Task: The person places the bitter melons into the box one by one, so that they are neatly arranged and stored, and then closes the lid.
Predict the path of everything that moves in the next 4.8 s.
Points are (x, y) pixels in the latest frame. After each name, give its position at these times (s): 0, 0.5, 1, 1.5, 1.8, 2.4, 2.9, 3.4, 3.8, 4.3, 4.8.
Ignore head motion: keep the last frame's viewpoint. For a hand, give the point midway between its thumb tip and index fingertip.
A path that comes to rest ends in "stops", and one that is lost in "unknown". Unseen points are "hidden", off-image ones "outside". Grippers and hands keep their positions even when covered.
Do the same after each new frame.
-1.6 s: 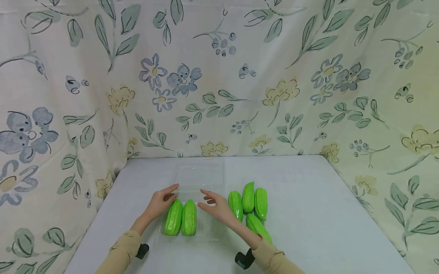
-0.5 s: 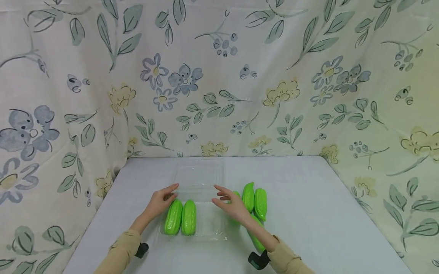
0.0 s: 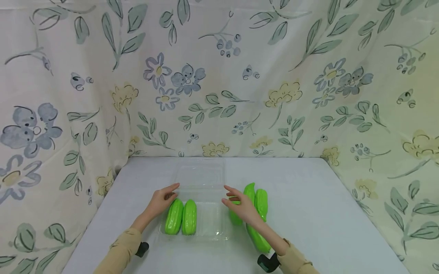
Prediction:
right hand: (222, 194) (231, 193) (239, 193) (250, 191) (256, 186) (264, 187) (262, 191) (261, 193) stops

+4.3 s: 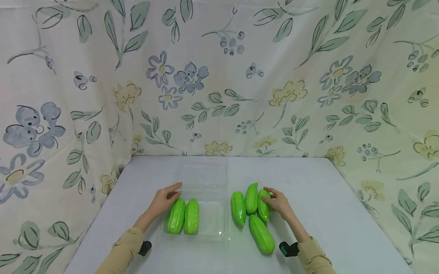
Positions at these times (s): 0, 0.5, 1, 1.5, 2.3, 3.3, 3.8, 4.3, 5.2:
green bitter melon: (264, 205) (264, 206) (263, 206) (263, 205) (264, 207) (265, 204) (267, 200) (267, 197) (266, 192)
right hand: (264, 194) (264, 195) (265, 195) (265, 195) (264, 195) (267, 192) (271, 189) (270, 185) (272, 181)

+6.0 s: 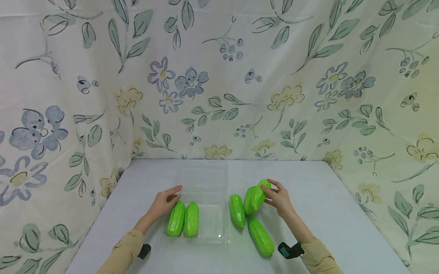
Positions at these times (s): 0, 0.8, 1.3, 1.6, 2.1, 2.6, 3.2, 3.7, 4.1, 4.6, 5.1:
green bitter melon: (259, 195) (253, 195) (247, 194) (243, 195) (236, 196) (229, 200) (223, 205) (217, 209) (212, 212) (208, 214) (205, 215)
right hand: (265, 184) (258, 182) (253, 182) (248, 182) (241, 184) (234, 188) (227, 191) (220, 196) (215, 198) (208, 201) (206, 202)

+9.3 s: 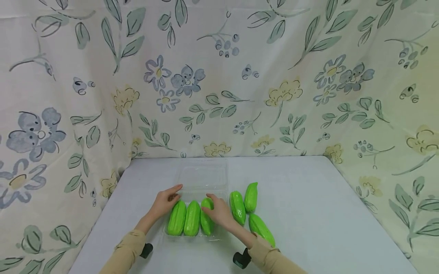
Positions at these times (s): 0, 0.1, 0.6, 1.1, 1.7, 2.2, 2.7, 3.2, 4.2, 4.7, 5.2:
right hand: (203, 203) (204, 203) (204, 201) (216, 198) (238, 201) (249, 215) (251, 227) (252, 228) (251, 227) (253, 226) (254, 216)

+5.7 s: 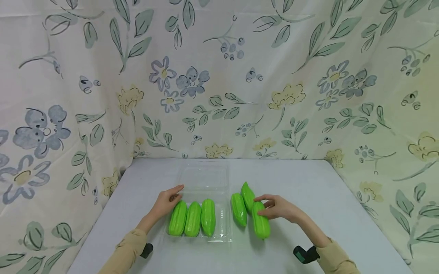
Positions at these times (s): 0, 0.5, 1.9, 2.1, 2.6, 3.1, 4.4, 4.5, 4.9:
plump green bitter melon: (261, 221) (257, 213) (232, 213) (229, 214) (225, 214) (222, 218) stops
right hand: (256, 209) (254, 202) (233, 201) (230, 202) (226, 203) (222, 206) stops

